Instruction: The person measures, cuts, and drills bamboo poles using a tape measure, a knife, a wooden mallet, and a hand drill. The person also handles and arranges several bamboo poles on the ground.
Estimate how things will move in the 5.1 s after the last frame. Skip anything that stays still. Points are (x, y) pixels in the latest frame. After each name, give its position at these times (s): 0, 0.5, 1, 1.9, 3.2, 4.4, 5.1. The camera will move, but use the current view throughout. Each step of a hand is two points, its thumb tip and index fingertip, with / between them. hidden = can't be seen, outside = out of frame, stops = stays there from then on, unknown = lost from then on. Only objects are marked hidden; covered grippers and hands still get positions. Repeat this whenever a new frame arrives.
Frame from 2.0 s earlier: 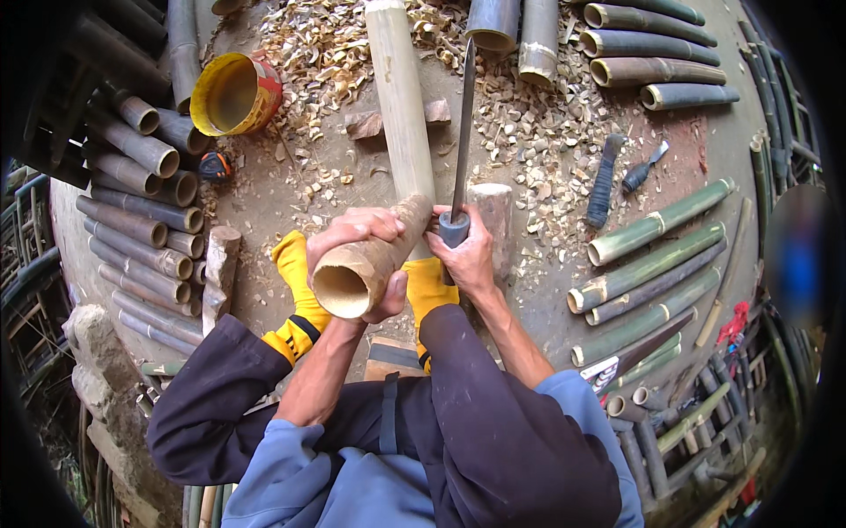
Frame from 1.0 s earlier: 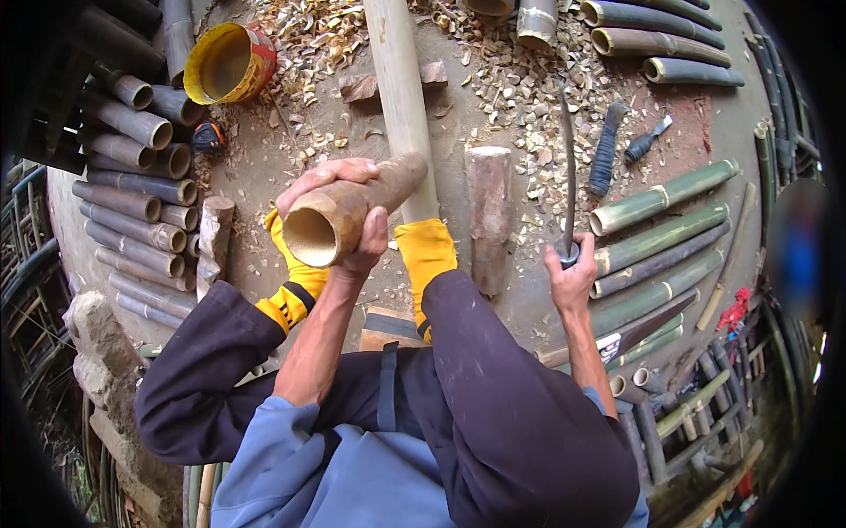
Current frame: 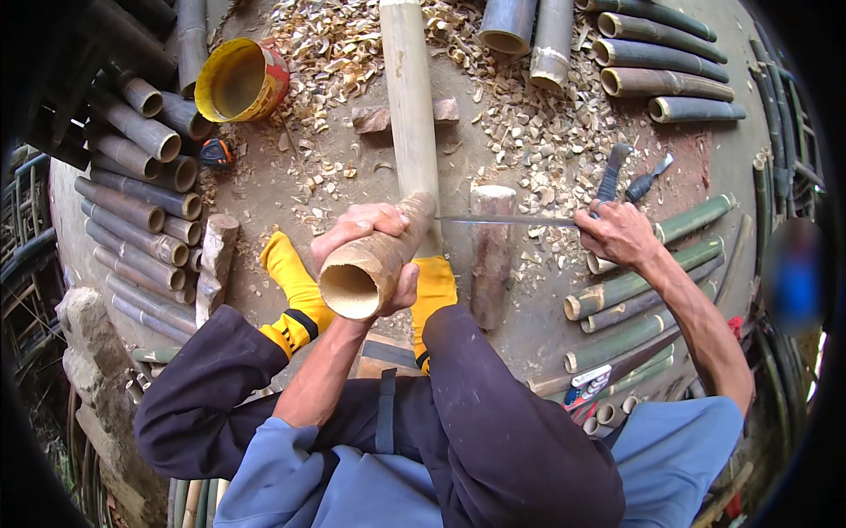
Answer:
short brown bamboo tube: (378, 255) (379, 253) (380, 252) (321, 54) stops
long machete knife: (522, 220) (503, 226) (483, 195) (372, 90) (339, 175) (362, 184) (362, 182)
wooden log mallet: (490, 256) (490, 256) (490, 256) (492, 254) (499, 227) (476, 214) (533, 24)
right hand: (586, 235)/(586, 221) (545, 240)/(549, 228) (551, 209)/(553, 195) (478, 268)/(529, 209) (480, 266)/(545, 200) (469, 251)/(513, 177) (423, 142)/(487, 14)

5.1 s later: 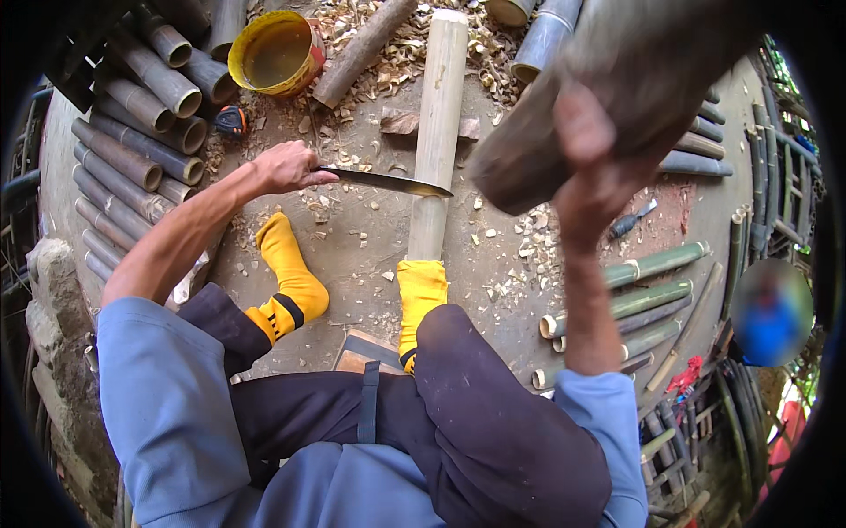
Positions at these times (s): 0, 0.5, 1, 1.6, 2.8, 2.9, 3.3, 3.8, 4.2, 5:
long machete knife: (374, 180) (373, 184) (381, 176) (371, 126) (373, 137) (374, 150) (383, 135) (370, 186) (368, 184) (368, 178)
wooden log mallet: (608, 92) (473, 161) (512, 260) (512, 271) (504, 240) (505, 235) (526, 213) (494, 228) (490, 225) (415, 297)
left hand: (335, 180)/(304, 177) (341, 186)/(310, 183) (347, 178)/(321, 173) (342, 125)/(314, 126) (305, 159)/(303, 145) (314, 179)/(311, 166) (300, 140)/(300, 123) (294, 184)/(298, 171) (294, 180)/(297, 167) (293, 174)/(299, 162)
right hand: (479, 154)/(553, 61) (464, 221)/(519, 154) (500, 304)/(543, 263) (501, 306)/(539, 259) (487, 266)/(517, 240) (486, 260)/(517, 235) (496, 248)/(535, 222) (475, 257)/(512, 228) (474, 254)/(512, 222) (479, 282)/(460, 252)

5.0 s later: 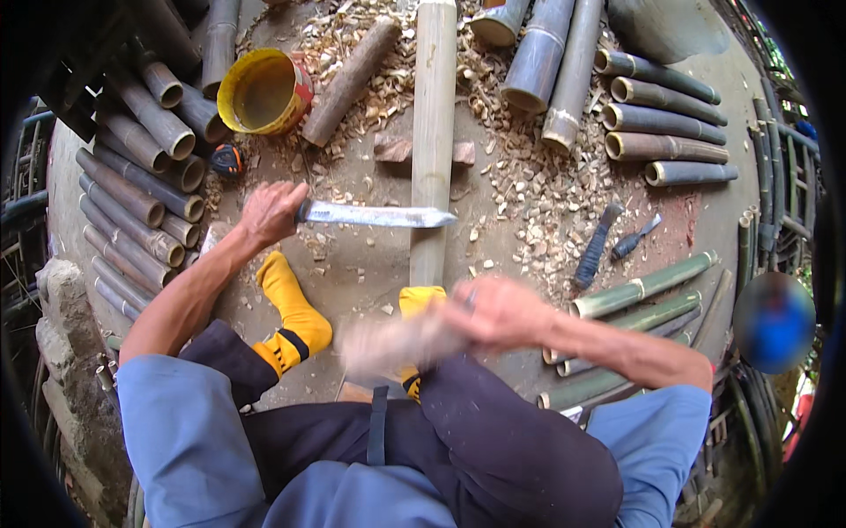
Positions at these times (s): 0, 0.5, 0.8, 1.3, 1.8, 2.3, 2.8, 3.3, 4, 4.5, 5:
long machete knife: (364, 215) (368, 208) (369, 209) (364, 209) (379, 256) (368, 172) (370, 172) (369, 170) (368, 173) (366, 182) (379, 228)
wooden log mallet: (410, 337) (439, 243) (426, 284) (406, 300) (493, 250) (509, 233) (498, 230) (492, 167) (515, 76) (461, 195) (530, 234)
left hand: (290, 214)/(294, 202) (294, 202)/(299, 190) (297, 202)/(302, 189) (296, 199)/(301, 185) (317, 288)/(313, 264) (293, 199)/(289, 179) (301, 187)/(293, 169) (303, 185)/(296, 171) (304, 194)/(297, 182) (304, 197)/(303, 184) (312, 217)/(315, 204)
right hand: (474, 320)/(452, 292) (460, 309)/(441, 277) (454, 321)/(436, 306) (472, 279)/(452, 248) (477, 304)/(508, 257) (490, 260)/(545, 199) (484, 257)/(529, 192) (479, 228)/(515, 147) (481, 113)/(524, 23) (473, 226)/(475, 143) (516, 251)/(563, 196)

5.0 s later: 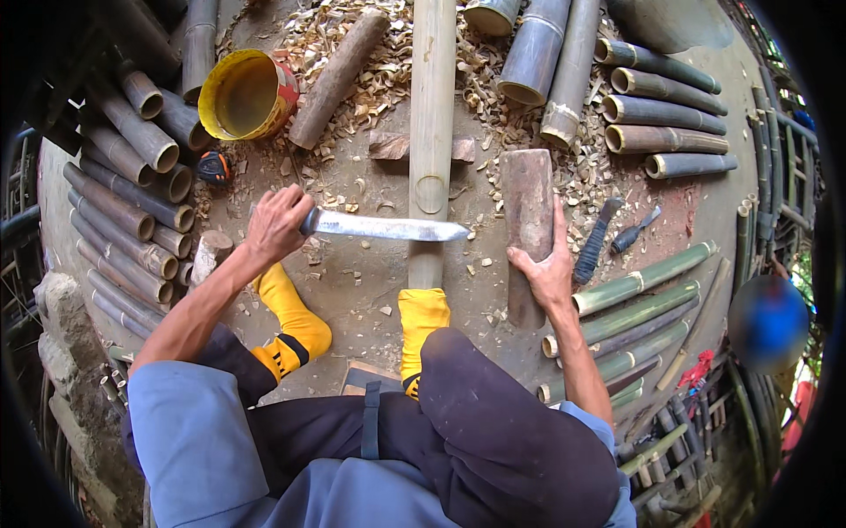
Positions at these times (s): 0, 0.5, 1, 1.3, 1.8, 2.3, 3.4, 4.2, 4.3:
long machete knife: (373, 228) (369, 210) (365, 205) (365, 202) (368, 163) (361, 170) (355, 175) (360, 220) (359, 221)
wooden log mallet: (529, 232) (520, 251) (447, 308) (447, 314) (519, 221) (492, 221) (484, 122) (501, 263) (499, 263)
left hand: (304, 221)/(306, 208) (296, 202)/(297, 190) (292, 197)/(296, 185) (288, 193)/(293, 179) (290, 188)/(289, 173) (289, 189)/(286, 173) (287, 191)/(288, 165) (285, 219)/(292, 201) (285, 220)/(292, 201)
right hand: (514, 250)/(562, 193) (503, 272)/(551, 221) (480, 295)/(486, 249) (473, 286)/(463, 255) (507, 250)/(562, 186) (484, 247)/(520, 183) (478, 178)/(534, 78) (488, 289)/(530, 234) (488, 289)/(529, 235)

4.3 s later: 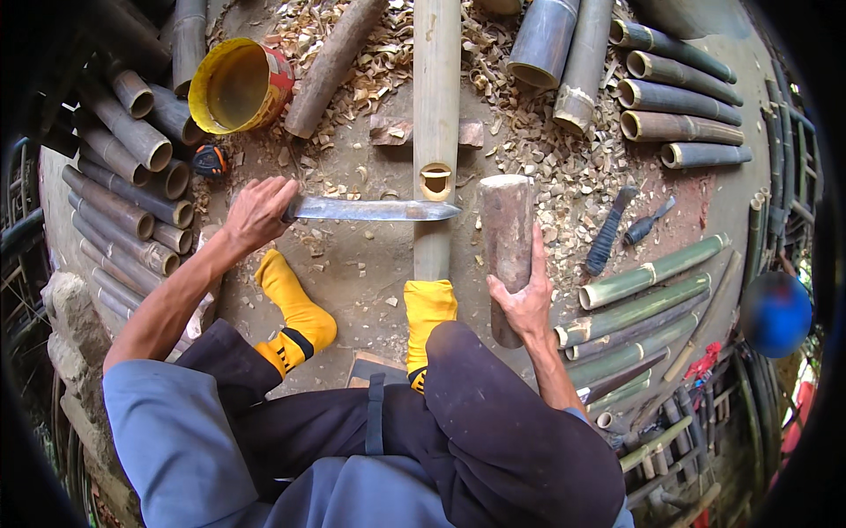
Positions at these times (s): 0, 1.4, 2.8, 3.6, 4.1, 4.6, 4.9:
long machete knife: (361, 210) (360, 202) (368, 167) (374, 229) (393, 153) (679, 109) (673, 105)
wooden log mallet: (508, 253) (438, 324) (551, 182) (555, 211) (504, 242) (507, 253) (507, 253)
left hand: (283, 211)/(290, 192) (277, 199)/(284, 185) (300, 191)/(297, 160) (301, 220)/(306, 204) (348, 237)/(343, 223) (411, 208)/(407, 179) (375, 216)/(374, 195)
right hand: (496, 281)/(540, 225) (468, 305)/(444, 279) (539, 223)/(593, 151) (541, 245)/(594, 188) (481, 284)/(537, 242) (650, 150)/(662, 154) (664, 159)/(683, 154)

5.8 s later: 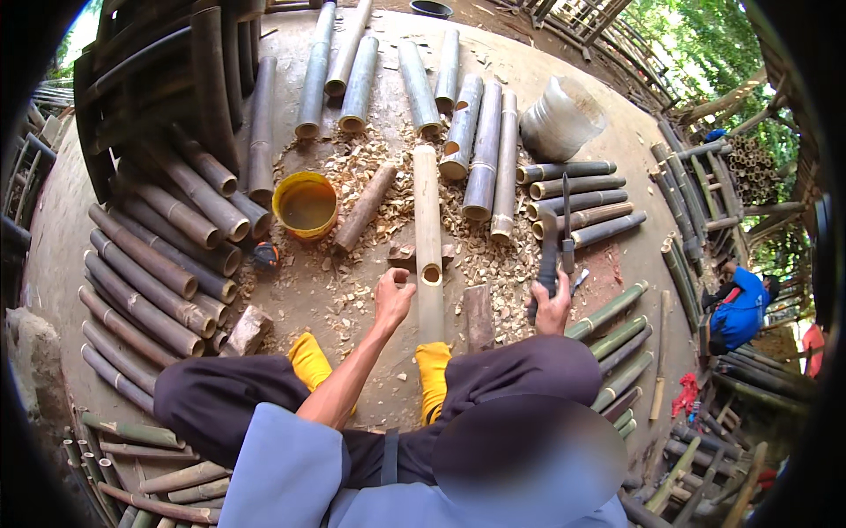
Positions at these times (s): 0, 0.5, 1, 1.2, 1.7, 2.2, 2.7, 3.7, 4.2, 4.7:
carving knife with black wrapped handle: (546, 264) (332, 206) (434, 266) (461, 306) (477, 294) (438, 317) (464, 300) (473, 263) (439, 314) (470, 276)
left hand: (412, 286)/(405, 273) (381, 305)/(375, 297) (399, 292)/(399, 286) (444, 298)/(452, 297) (450, 289)/(464, 289) (427, 303)/(425, 317) (440, 312)/(428, 310) (437, 274)/(452, 271) (439, 306)/(442, 321) (438, 277)/(450, 276)
right hand: (535, 283)/(547, 269) (333, 218)/(335, 207) (430, 287)/(425, 266) (468, 322)/(458, 287) (484, 302)/(457, 286) (436, 327)/(433, 297) (465, 315)/(464, 297) (457, 279)/(444, 267) (442, 332)/(441, 317) (457, 278)/(453, 273)

